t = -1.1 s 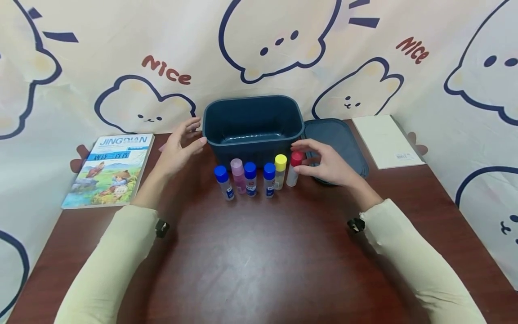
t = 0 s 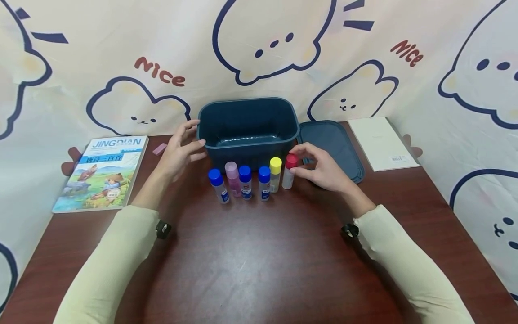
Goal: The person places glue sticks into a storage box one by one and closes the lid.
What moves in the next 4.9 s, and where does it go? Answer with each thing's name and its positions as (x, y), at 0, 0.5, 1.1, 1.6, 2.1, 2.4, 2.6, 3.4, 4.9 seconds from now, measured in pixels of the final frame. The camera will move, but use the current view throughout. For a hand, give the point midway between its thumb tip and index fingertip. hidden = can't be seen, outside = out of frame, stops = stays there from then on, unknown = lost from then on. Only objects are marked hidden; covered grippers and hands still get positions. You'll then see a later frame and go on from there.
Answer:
red-capped glue stick: (289, 171) (291, 168) (302, 147) (309, 125) (303, 112) (295, 109) (290, 109) (268, 108) (242, 122)
right hand: (285, 161) (289, 156) (307, 132) (320, 108) (315, 97) (304, 94) (301, 94) (273, 91) (235, 109)

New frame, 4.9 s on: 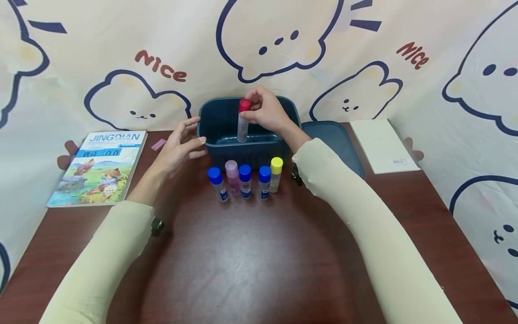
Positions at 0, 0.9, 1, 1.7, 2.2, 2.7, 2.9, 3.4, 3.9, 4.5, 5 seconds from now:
right hand: (238, 106) (236, 118) (236, 118) (234, 118) (236, 116) (243, 114) (247, 111) (254, 108) (263, 108) (270, 123) (274, 142)

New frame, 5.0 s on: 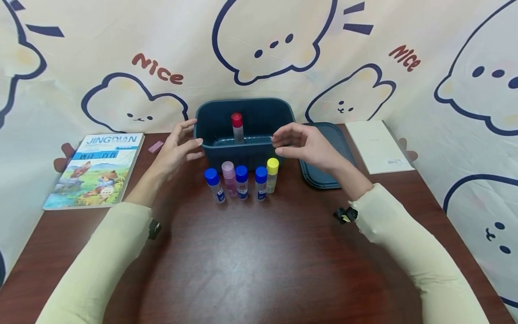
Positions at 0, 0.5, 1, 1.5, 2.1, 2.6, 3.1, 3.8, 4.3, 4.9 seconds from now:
yellow-capped glue stick: (272, 176) (272, 176) (271, 175) (272, 174) (274, 173) (278, 161) (279, 149) (275, 134) (269, 123) (266, 120)
right hand: (270, 143) (268, 161) (267, 165) (266, 164) (271, 161) (278, 149) (286, 136) (288, 119) (282, 108) (273, 106)

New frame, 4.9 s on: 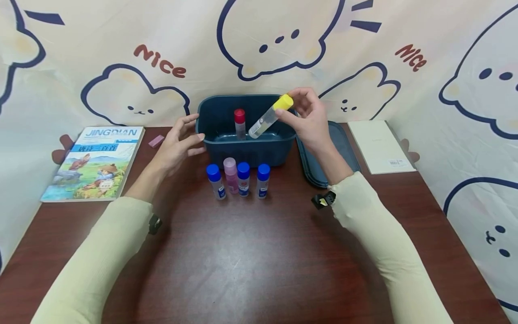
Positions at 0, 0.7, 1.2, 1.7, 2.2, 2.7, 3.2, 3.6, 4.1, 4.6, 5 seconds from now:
yellow-capped glue stick: (270, 117) (267, 116) (262, 113) (260, 113) (256, 113) (254, 116) (255, 120) stops
right hand: (277, 102) (266, 98) (259, 95) (254, 96) (251, 97) (248, 101) (248, 107) (249, 108) (249, 109) (250, 103) (254, 100)

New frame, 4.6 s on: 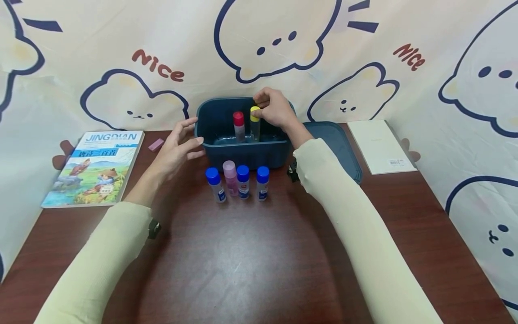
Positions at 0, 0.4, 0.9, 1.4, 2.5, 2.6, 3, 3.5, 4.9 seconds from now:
right hand: (248, 105) (253, 102) (255, 103) (255, 109) (257, 136) (256, 139) (252, 157) (250, 169) (257, 159)

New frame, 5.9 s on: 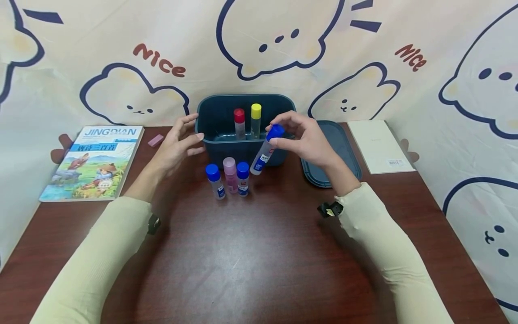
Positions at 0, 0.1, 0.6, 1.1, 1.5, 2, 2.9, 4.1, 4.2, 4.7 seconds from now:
blue-capped glue stick: (267, 150) (268, 148) (267, 137) (266, 127) (264, 119) (266, 114) (266, 116) (266, 122) stops
right hand: (266, 132) (267, 130) (271, 118) (274, 107) (274, 99) (271, 95) (260, 99) (256, 111) (257, 112) (257, 116)

